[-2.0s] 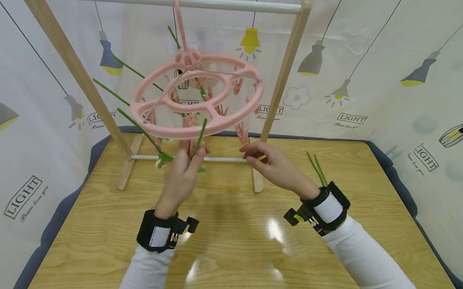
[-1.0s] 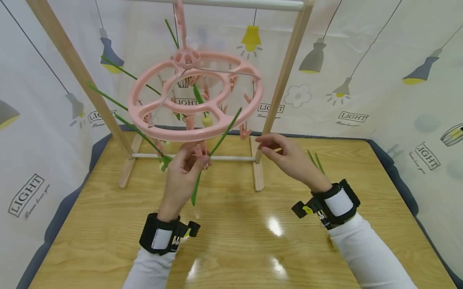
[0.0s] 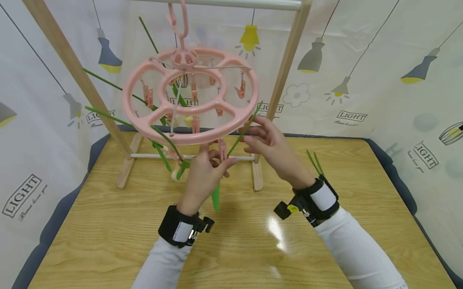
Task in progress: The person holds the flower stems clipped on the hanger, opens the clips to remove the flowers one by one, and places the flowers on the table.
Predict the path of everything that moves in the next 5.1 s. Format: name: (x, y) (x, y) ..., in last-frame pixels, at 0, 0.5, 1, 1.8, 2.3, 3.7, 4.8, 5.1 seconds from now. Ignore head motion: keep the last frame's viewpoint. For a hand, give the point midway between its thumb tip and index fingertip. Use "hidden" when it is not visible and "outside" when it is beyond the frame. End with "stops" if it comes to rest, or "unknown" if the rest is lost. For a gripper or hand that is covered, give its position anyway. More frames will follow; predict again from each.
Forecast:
white tulip with green stem: (226, 157) (227, 155) (223, 153) (226, 153) (225, 154) (267, 144) (332, 145) (349, 145)
left hand: (225, 142) (229, 142) (225, 146) (224, 144) (219, 138) (219, 146) (219, 150) (219, 150)
right hand: (247, 127) (248, 129) (245, 129) (242, 127) (241, 128) (282, 115) (330, 108) (342, 111)

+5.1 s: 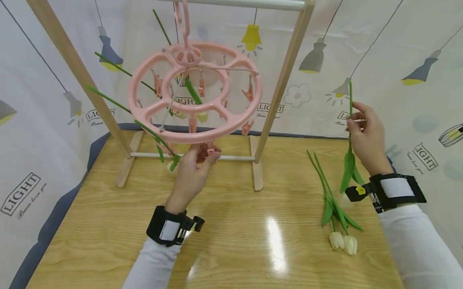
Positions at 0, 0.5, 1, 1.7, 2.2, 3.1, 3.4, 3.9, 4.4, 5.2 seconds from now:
white tulip with green stem: (350, 146) (370, 159) (373, 176) (374, 182) (350, 187) (341, 192) (340, 193) (335, 184) stops
left hand: (220, 150) (220, 150) (222, 151) (222, 152) (222, 151) (223, 150) (223, 151) (223, 147) (218, 143) (216, 140)
right hand: (344, 112) (361, 125) (357, 145) (352, 164) (332, 167) (324, 169) (323, 171) (325, 168) (321, 156) (277, 147)

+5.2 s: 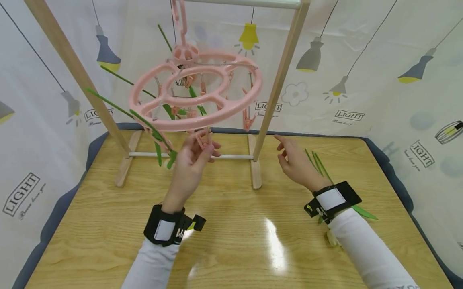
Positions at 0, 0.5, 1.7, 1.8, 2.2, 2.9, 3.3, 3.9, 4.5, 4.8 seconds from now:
white tulip with green stem: (170, 149) (170, 149) (157, 145) (161, 147) (172, 150) (197, 153) (208, 154) (213, 158) (215, 153) (220, 153)
left hand: (214, 139) (202, 149) (157, 129) (160, 130) (180, 141) (196, 153) (210, 152) (218, 154) (216, 142) (219, 140)
right hand: (275, 145) (263, 146) (257, 148) (256, 148) (255, 147) (255, 146) (249, 145) (240, 145) (245, 134) (248, 128)

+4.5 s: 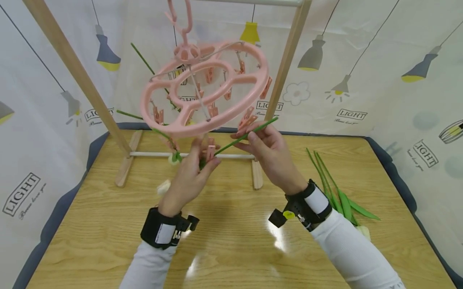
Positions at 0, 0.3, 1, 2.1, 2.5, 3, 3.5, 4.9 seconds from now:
white tulip with green stem: (215, 154) (219, 154) (221, 155) (222, 157) (225, 158) (226, 156) (242, 155) (303, 133)
right hand: (246, 134) (249, 128) (247, 128) (246, 126) (244, 125) (243, 125) (258, 120) (320, 95)

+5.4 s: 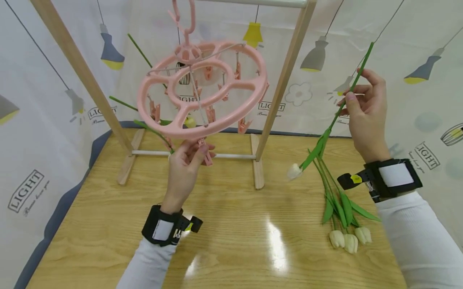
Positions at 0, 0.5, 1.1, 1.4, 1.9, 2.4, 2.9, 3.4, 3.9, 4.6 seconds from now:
white tulip with green stem: (332, 124) (361, 117) (388, 138) (390, 158) (381, 172) (356, 179) (345, 183) (341, 185) (340, 181) (340, 181)
right hand: (348, 85) (364, 81) (374, 100) (367, 123) (356, 150) (341, 160) (331, 165) (327, 167) (329, 167) (319, 149)

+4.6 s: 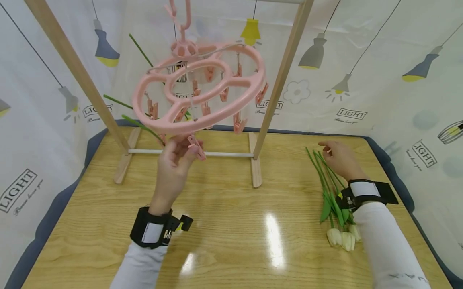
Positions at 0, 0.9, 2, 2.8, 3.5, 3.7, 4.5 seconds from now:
white tulip with green stem: (161, 140) (161, 140) (165, 146) (177, 155) (201, 155) (208, 154) (224, 152)
left hand: (200, 140) (177, 147) (174, 142) (189, 154) (202, 152) (209, 150) (223, 142)
right hand: (317, 147) (287, 140) (268, 147) (261, 155) (254, 156) (249, 154) (260, 119)

